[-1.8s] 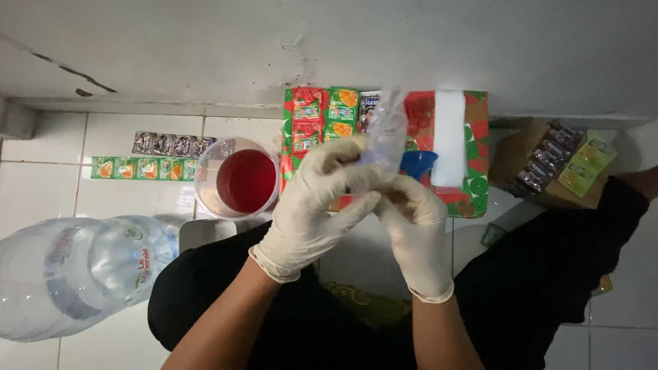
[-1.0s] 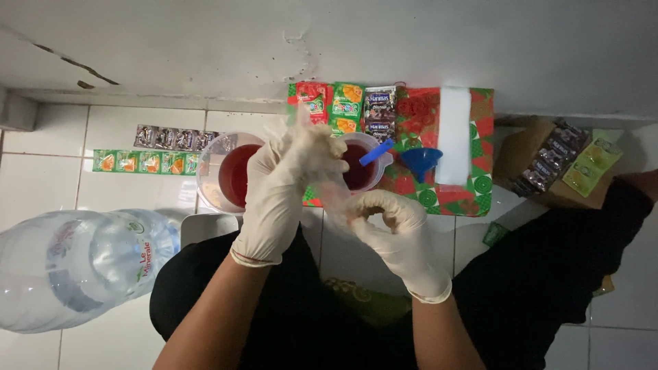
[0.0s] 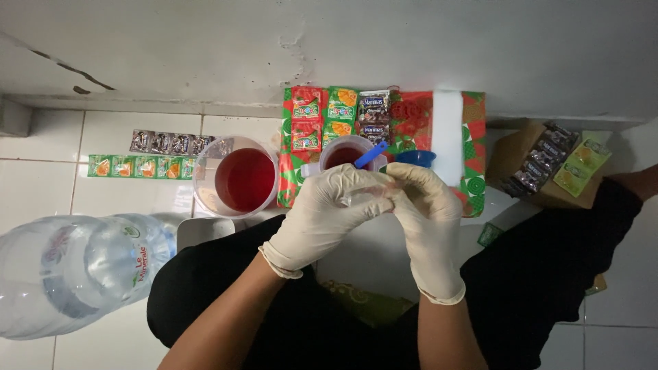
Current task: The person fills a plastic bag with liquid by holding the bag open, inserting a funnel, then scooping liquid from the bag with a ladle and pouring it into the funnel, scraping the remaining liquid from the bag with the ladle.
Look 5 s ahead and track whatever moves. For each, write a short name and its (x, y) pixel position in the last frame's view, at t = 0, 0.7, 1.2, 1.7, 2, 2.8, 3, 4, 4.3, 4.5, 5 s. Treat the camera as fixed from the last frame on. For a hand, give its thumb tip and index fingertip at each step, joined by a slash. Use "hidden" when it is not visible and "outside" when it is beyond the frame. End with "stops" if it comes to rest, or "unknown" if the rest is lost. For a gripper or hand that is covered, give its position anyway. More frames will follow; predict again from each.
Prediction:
clear narrow plastic bag: (368, 189) (361, 190) (361, 190) (369, 188) (375, 184) (365, 188) (369, 180) (368, 206) (376, 205) (381, 207) (395, 195)
left hand: (392, 204)/(387, 189) (375, 197)/(379, 192) (375, 198)/(377, 196) (391, 204)/(381, 194) (377, 182)/(383, 175) (366, 166)/(362, 160) (362, 168)/(358, 167) (378, 177)/(373, 176) (394, 209)/(387, 191) (388, 213)/(386, 203) (400, 217)/(395, 210)
right hand: (386, 189)/(390, 174) (386, 193)/(380, 183) (391, 200)/(383, 182) (391, 192)/(384, 178) (389, 191)/(389, 172) (378, 188)/(378, 188) (374, 187)/(380, 176) (392, 181)/(387, 179) (404, 175)/(398, 179) (411, 168)/(403, 169) (426, 140)/(417, 151)

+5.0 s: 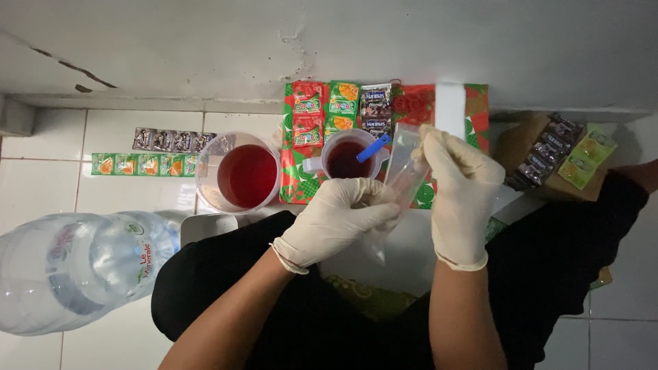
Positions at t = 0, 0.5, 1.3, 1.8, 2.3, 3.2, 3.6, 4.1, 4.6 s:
clear narrow plastic bag: (396, 190) (413, 175) (387, 194) (376, 182) (383, 168) (375, 175) (374, 169) (369, 181) (363, 192)
left hand: (400, 213)/(396, 206) (404, 235)/(400, 218) (398, 191)/(384, 172) (364, 161)/(361, 158) (359, 159)/(353, 159) (378, 170)/(371, 163) (368, 158)/(366, 156) (369, 163)/(366, 158) (371, 167)/(368, 163)
right hand: (426, 135)/(417, 146) (437, 108)/(432, 126) (408, 141)/(405, 142) (390, 158)/(386, 172) (393, 156)/(401, 152) (383, 166)/(384, 160) (399, 157)/(397, 153) (392, 163)/(386, 164) (380, 170)/(375, 162)

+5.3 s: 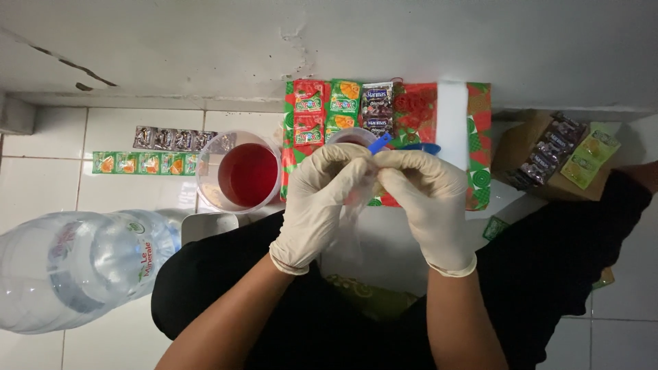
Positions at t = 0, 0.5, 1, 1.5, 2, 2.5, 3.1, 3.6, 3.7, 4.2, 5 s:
clear narrow plastic bag: (358, 200) (375, 195) (378, 211) (376, 199) (373, 193) (387, 191) (385, 183) (394, 171) (386, 163) (371, 144) (376, 145)
left hand: (369, 162)/(370, 156) (390, 188)/(385, 193) (396, 191)/(385, 204) (389, 178)/(383, 186) (389, 178)/(383, 180) (396, 198)/(390, 198) (391, 188)/(387, 185) (388, 181)/(387, 192) (384, 173)/(382, 181) (370, 160)/(364, 165) (383, 171)/(369, 166)
right hand: (384, 172)/(378, 167) (393, 162)/(392, 143) (384, 154)/(378, 153) (426, 127)/(412, 114) (396, 150)/(384, 150) (429, 123)/(414, 143) (375, 161)/(367, 167) (403, 150)/(392, 150) (390, 154)/(382, 152) (368, 177)/(370, 187) (384, 173)/(380, 172)

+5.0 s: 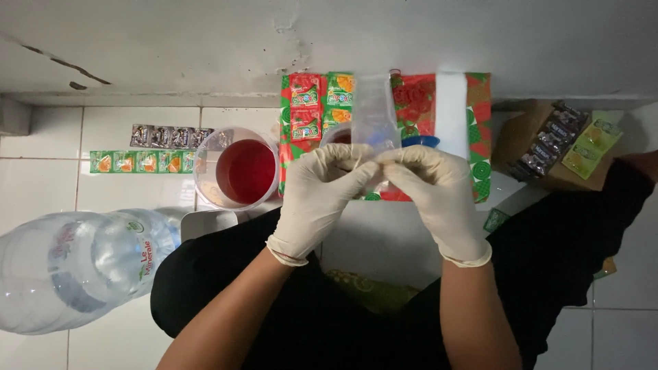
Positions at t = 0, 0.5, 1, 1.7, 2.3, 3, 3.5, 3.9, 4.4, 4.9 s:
clear narrow plastic bag: (374, 139) (414, 129) (415, 166) (356, 186) (341, 194) (377, 189) (376, 180) (382, 179) (385, 173) (386, 170)
left hand: (381, 165)/(367, 160) (400, 202)/(391, 189) (409, 250)/(400, 230) (356, 144)/(357, 135) (331, 140)/(343, 129) (388, 164)/(364, 127) (390, 169)/(378, 158) (384, 169)/(377, 159) (391, 176)/(385, 165) (385, 168)/(379, 159)
right hand: (382, 167)/(379, 166) (427, 141)/(422, 145) (451, 125)/(444, 128) (359, 196)/(352, 190) (346, 255)/(341, 235) (391, 176)/(390, 165) (378, 178)/(374, 162) (405, 171)/(397, 160) (392, 171)/(392, 166) (401, 165)/(400, 165)

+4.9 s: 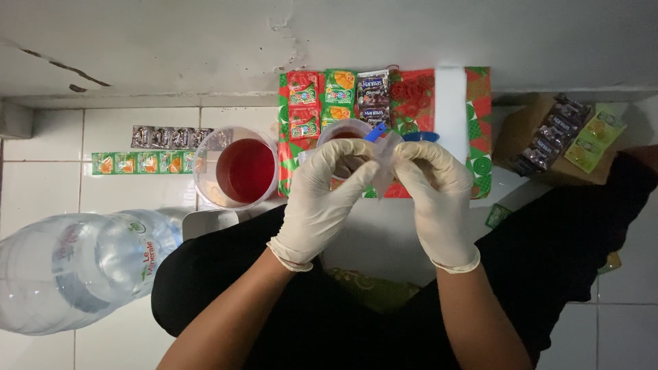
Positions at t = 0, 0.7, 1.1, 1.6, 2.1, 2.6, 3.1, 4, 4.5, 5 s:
clear narrow plastic bag: (382, 166) (385, 177) (389, 180) (395, 174) stops
blue plastic funnel: (419, 138) (419, 138) (416, 145) (436, 126) (506, 99) (491, 111) (461, 122) (453, 129) (460, 119) (456, 128)
left hand: (382, 164)/(375, 155) (391, 169)/(385, 169) (391, 174)/(385, 167) (396, 171)/(391, 166) (396, 180)/(394, 167) (403, 174)/(395, 175) (398, 175)/(393, 164) (402, 170)/(392, 167) stops
right hand: (398, 161)/(397, 162) (439, 143)/(435, 135) (412, 146)/(414, 128) (442, 136)/(435, 128) (528, 129)/(527, 108) (516, 146)/(519, 125) (488, 152)/(483, 134) (478, 146)/(478, 138) (480, 147)/(479, 136) (474, 152)/(473, 141)

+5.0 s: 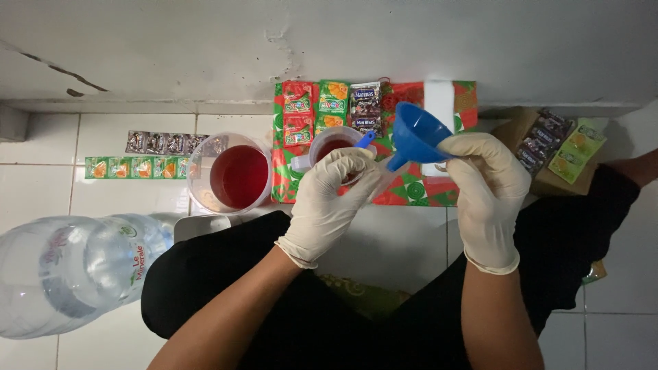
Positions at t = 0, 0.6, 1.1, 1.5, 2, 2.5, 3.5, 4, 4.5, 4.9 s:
clear narrow plastic bag: (378, 181) (383, 179) (378, 181) (369, 201) (377, 206) (378, 211) (373, 225) (369, 210) (370, 205) (361, 209)
blue plastic funnel: (417, 137) (432, 129) (419, 140) (404, 154) (402, 158) (398, 158) (394, 156) (388, 150) (379, 142) (373, 142)
left hand: (382, 176)/(373, 175) (378, 182)/(374, 169) (376, 181)/(375, 167) (376, 170)/(375, 169) (384, 175)/(382, 179) (395, 195)/(386, 180) (393, 181)/(389, 183) (387, 177)/(380, 179) (378, 184)/(375, 170) (370, 179)/(358, 184)
right hand: (449, 161)/(449, 151) (470, 162)/(466, 145) (452, 169)/(446, 152) (436, 161)/(438, 152) (425, 158)/(429, 147) (417, 161)/(424, 155) (416, 177)/(417, 165) (395, 180)/(398, 172) (394, 178)/(390, 165) (385, 179)/(381, 167)

